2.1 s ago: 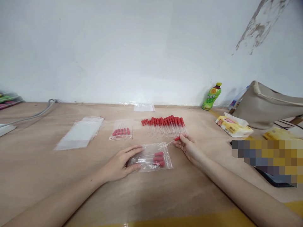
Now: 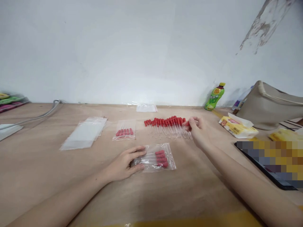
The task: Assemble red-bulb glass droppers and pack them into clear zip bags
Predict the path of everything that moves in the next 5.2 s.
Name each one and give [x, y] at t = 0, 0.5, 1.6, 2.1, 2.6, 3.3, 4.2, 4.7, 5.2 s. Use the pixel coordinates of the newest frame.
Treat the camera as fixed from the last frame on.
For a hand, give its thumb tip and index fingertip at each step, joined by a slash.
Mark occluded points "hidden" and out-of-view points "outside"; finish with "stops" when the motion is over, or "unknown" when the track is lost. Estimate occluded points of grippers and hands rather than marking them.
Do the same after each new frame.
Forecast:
clear zip bag: [154, 158] [155, 158] [155, 157] [154, 156] [154, 157] [154, 148] [128, 126] [126, 128] [126, 128]
red-bulb glass dropper: [154, 153] [154, 153] [154, 153] [153, 153] [153, 154] [153, 142] hidden hidden hidden
red-bulb glass dropper: [181, 127] [172, 144] [162, 147] [153, 149] [153, 151] [156, 140] hidden hidden hidden
left hand: [143, 166]/[148, 153] [143, 165]/[148, 148] [144, 165]/[148, 148] [144, 166]/[149, 149] [143, 166]/[149, 149] [140, 147]/[146, 139] [130, 126]/[130, 122] unknown
right hand: [188, 118]/[189, 120] [182, 137]/[183, 139] [170, 147]/[170, 146] [163, 148]/[165, 150] [165, 147]/[165, 146] [163, 146]/[157, 144] [167, 147]/[169, 149] stops

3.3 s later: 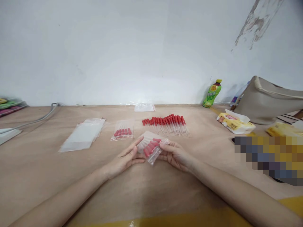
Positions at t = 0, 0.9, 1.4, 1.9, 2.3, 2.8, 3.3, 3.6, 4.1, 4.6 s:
clear zip bag: [151, 146] [125, 126] [124, 128] stops
clear zip bag: hidden hidden hidden [103, 126] [143, 155] [145, 157] [144, 157] [146, 157] [146, 157] [147, 155]
red-bulb glass dropper: hidden hidden hidden hidden hidden hidden [165, 120] [173, 141] [171, 145] [162, 152]
left hand: [138, 147]/[144, 139] [128, 126]/[128, 122] unknown
right hand: [160, 144]/[155, 143] [164, 146]/[167, 147] [164, 146]/[166, 147] [163, 147]/[166, 147] [163, 140]/[164, 142] [157, 121]/[158, 120] [164, 114]/[164, 111] [178, 129]/[181, 128] [178, 134]/[181, 134] [170, 150]/[171, 148]

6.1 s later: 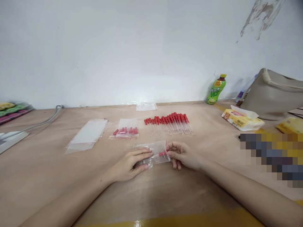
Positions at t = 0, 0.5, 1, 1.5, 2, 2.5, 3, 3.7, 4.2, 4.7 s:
clear zip bag: [151, 154] [153, 152] [158, 154] [159, 155] [159, 154] stops
red-bulb glass dropper: [158, 155] [158, 158] [160, 162] stops
red-bulb glass dropper: hidden hidden hidden hidden [164, 117] [182, 140] [183, 140] [165, 154] [159, 156] [160, 157]
right hand: [166, 153]/[167, 151] [168, 157]/[169, 158] [174, 146]/[175, 137] [157, 123]/[159, 123] [164, 116]/[165, 118] [180, 137]/[188, 129] [184, 136]/[189, 132] [174, 153]/[172, 153] [171, 152]/[168, 156] [172, 151]/[173, 139]

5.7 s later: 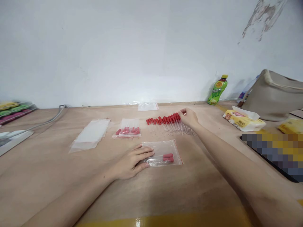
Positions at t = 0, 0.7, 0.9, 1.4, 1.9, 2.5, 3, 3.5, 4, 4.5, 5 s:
red-bulb glass dropper: [186, 121] [178, 143] [173, 149] [162, 151] stops
red-bulb glass dropper: hidden hidden hidden hidden hidden hidden [184, 137] [176, 142] [168, 148] [161, 150] [159, 148]
right hand: [180, 112]/[180, 113] [186, 135]/[187, 136] [180, 150]/[179, 148] [175, 148]/[172, 146] [181, 118]/[180, 117] unknown

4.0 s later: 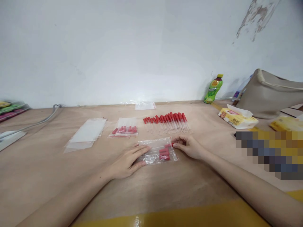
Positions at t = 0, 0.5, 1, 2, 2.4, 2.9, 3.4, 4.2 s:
red-bulb glass dropper: [165, 146] [157, 148] [155, 147] stops
red-bulb glass dropper: hidden hidden hidden [183, 129] [175, 135] [167, 141] [161, 142] [156, 144]
right hand: [174, 145]/[172, 144] [171, 146]/[171, 140] [179, 127]/[178, 126] [190, 118]/[193, 118] [184, 129]/[186, 128] [175, 137]/[177, 136] [167, 142]/[168, 140] [164, 140]/[166, 141]

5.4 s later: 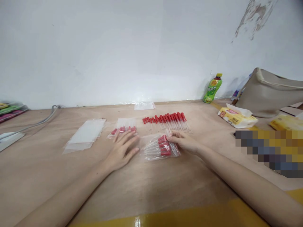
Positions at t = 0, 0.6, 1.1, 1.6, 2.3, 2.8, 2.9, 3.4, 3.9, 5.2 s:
clear zip bag: [160, 146] [140, 122] [133, 126] stops
clear zip bag: hidden hidden [86, 131] [88, 132] [144, 138] [154, 153] [154, 153] [153, 152] [153, 153] [154, 149]
red-bulb glass dropper: hidden hidden hidden hidden [172, 119] [179, 134] [178, 134] [172, 141] [164, 151] [157, 154]
left hand: [136, 149]/[139, 136] [124, 139]/[124, 129] [106, 130]/[104, 124] [93, 133]/[93, 137] [131, 149]/[139, 138] [144, 168]/[151, 153] unknown
right hand: [166, 138]/[170, 140] [145, 121]/[148, 120] [145, 144]/[146, 142] [173, 121]/[173, 122] [172, 118]/[173, 119] [178, 130]/[186, 125] [178, 130]/[185, 126] [172, 142]/[175, 140] [170, 154]/[166, 148] [170, 143]/[173, 154]

